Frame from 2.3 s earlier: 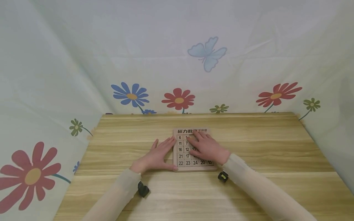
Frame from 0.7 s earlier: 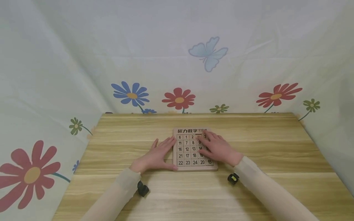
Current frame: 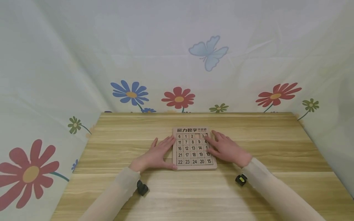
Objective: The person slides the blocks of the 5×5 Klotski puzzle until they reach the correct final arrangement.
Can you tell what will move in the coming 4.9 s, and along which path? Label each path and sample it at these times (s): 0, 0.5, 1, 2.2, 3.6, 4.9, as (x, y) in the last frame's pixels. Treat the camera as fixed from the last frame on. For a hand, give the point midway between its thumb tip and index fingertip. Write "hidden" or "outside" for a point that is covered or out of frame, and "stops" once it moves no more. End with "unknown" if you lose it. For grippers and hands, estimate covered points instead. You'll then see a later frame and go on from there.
right hand: (202, 142) (198, 143) (204, 147) (205, 154) (208, 158) (207, 163)

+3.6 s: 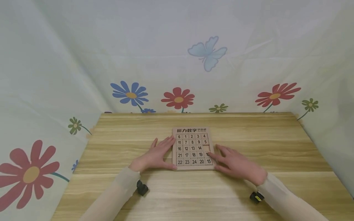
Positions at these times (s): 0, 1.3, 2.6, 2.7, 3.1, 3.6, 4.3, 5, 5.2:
wooden number tile 15: (209, 161) (208, 161) (208, 154) stops
wooden number tile 20: (201, 161) (201, 161) (202, 162) (202, 162) (208, 162) stops
right hand: (207, 159) (207, 163) (201, 167) (201, 167) (208, 167) (199, 167) (204, 167) (188, 168) (190, 168)

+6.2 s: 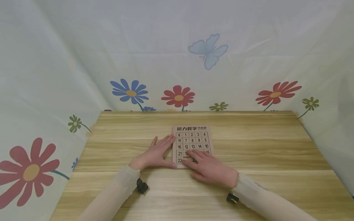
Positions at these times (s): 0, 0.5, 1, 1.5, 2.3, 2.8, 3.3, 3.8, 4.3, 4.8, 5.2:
wooden number tile 21: (180, 153) (180, 153) (180, 153) (180, 153) (180, 154) (180, 158) stops
wooden number tile 16: (180, 147) (180, 147) (180, 147) (180, 147) (180, 147) (180, 147) (180, 147) (179, 148) (180, 152) stops
right hand: (182, 166) (188, 166) (185, 166) (186, 166) (182, 160) (181, 163) (182, 160) (180, 152) (181, 156) (180, 152) (179, 147)

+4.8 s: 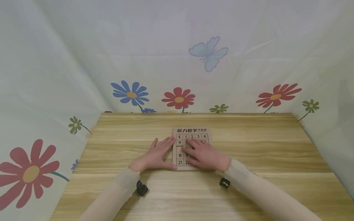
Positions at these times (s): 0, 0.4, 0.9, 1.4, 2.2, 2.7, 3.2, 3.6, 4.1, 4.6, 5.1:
right hand: (180, 153) (179, 149) (180, 155) (179, 144) (179, 147) (184, 145) (184, 143) (180, 143) (181, 142) (188, 143) (183, 143)

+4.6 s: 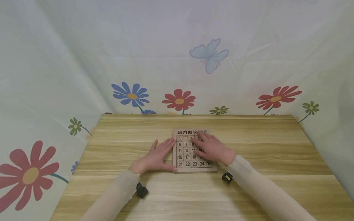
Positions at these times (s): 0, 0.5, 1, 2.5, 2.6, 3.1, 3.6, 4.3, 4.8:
right hand: (188, 144) (183, 144) (194, 144) (202, 144) (201, 144) (196, 144) (204, 149) (203, 144) (206, 154)

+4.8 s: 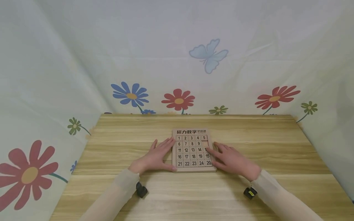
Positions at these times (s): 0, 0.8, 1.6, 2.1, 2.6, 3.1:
right hand: (205, 154) (204, 149) (208, 159) (206, 155) (208, 169) (207, 163)

